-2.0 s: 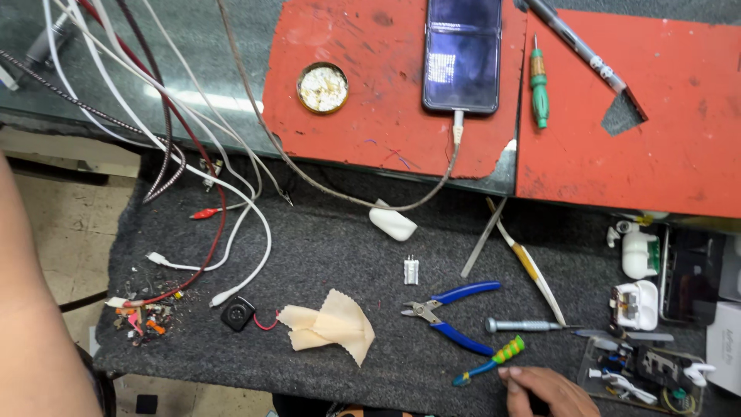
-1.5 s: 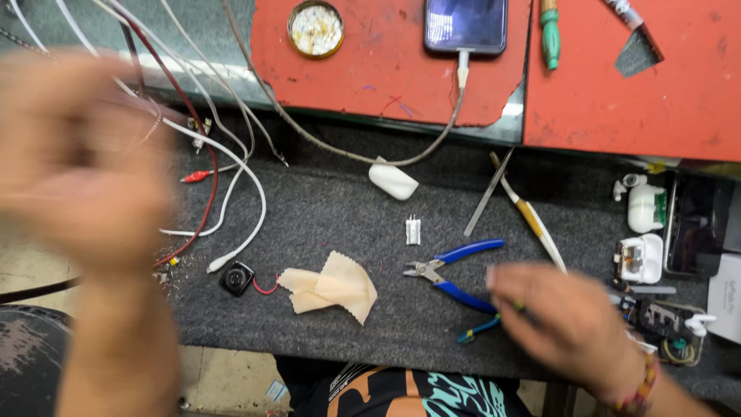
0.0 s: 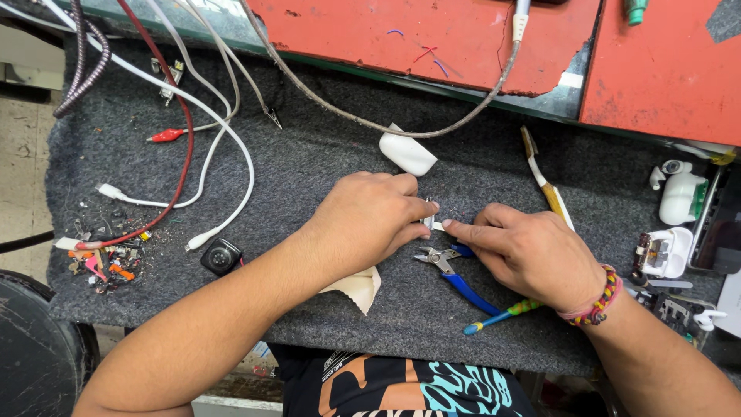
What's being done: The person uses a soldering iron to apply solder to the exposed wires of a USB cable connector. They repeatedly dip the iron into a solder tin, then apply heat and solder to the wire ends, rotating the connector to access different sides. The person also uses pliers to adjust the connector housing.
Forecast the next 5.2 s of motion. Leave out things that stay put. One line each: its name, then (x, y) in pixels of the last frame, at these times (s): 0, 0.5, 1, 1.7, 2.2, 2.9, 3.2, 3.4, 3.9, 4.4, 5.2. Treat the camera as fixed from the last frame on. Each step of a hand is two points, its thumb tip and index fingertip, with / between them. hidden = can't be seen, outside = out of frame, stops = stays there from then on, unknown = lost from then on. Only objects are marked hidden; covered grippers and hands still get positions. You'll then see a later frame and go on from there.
small silver-white battery with wire leads: (427, 220) (429, 218) (427, 217) (426, 217) (424, 215) (425, 216) (427, 215) (426, 214) (413, 201) (412, 221) (417, 227)
flat metal tweezers: (454, 229) (457, 225) (455, 225) (454, 221) (452, 219) (455, 220) (449, 233) (449, 236) (479, 214) (468, 223) (443, 232)
left hand: (426, 236)/(430, 212) (425, 236)/(432, 214) (425, 234)/(432, 212) (423, 234)/(430, 212) (420, 233)/(422, 207) (420, 236)/(424, 211) (421, 235)/(423, 212) (421, 235)/(422, 211) (407, 215)/(408, 198) (397, 221)/(415, 213) (409, 236)/(422, 220)
right hand: (477, 247)/(448, 228) (473, 241)/(451, 221) (475, 243)/(448, 224) (468, 238)/(447, 219) (467, 234)/(451, 217) (469, 234)/(453, 215) (470, 250)/(445, 228) (471, 255)/(445, 234) (483, 229)/(471, 207) (479, 237)/(459, 216) (462, 251)/(441, 232)

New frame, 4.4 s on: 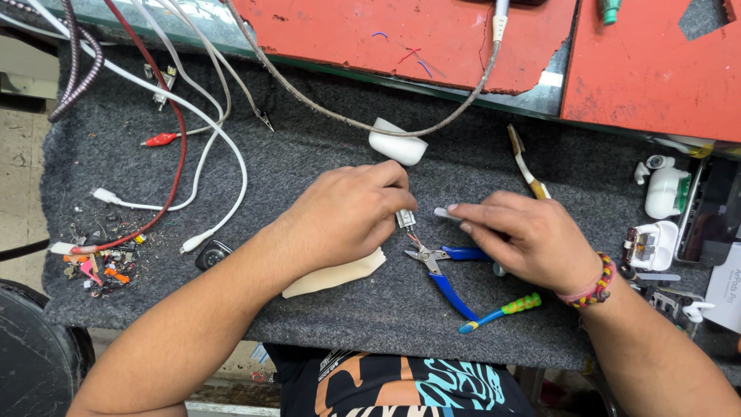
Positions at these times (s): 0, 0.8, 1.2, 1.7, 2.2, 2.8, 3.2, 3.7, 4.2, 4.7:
flat metal tweezers: (461, 218) (437, 228) (434, 231) (435, 231) (436, 228) (440, 227) (439, 225) (439, 223) (440, 219) (462, 218)
left hand: (390, 217)/(408, 209) (402, 232)/(416, 216) (402, 232)/(414, 215) (402, 234)/(414, 216) (403, 231)/(429, 197) stops
right hand: (471, 232)/(452, 211) (456, 246)/(434, 227) (454, 247)/(431, 228) (453, 249)/(432, 231) (449, 244)/(431, 225) (447, 239)/(436, 223) (450, 237)/(436, 221) (448, 236)/(434, 219) (449, 231)/(434, 212) (457, 226)/(448, 205)

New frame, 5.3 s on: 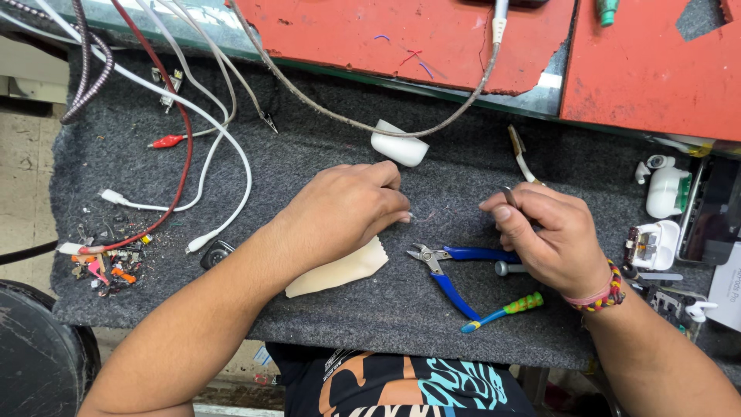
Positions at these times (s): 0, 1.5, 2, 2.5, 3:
small silver-white battery with wire leads: (406, 217) (433, 238) (430, 232) (446, 211) (445, 211)
flat metal tweezers: (521, 210) (489, 239) (489, 236) (532, 198) (548, 211)
left hand: (405, 224)/(399, 213) (442, 255)/(446, 240) (437, 244)/(432, 238) (425, 234)/(430, 219) (428, 240)/(435, 223)
right hand: (499, 208)/(489, 209) (464, 244)/(463, 235) (466, 239)/(464, 233) (505, 193)/(511, 178) (536, 208)/(536, 207)

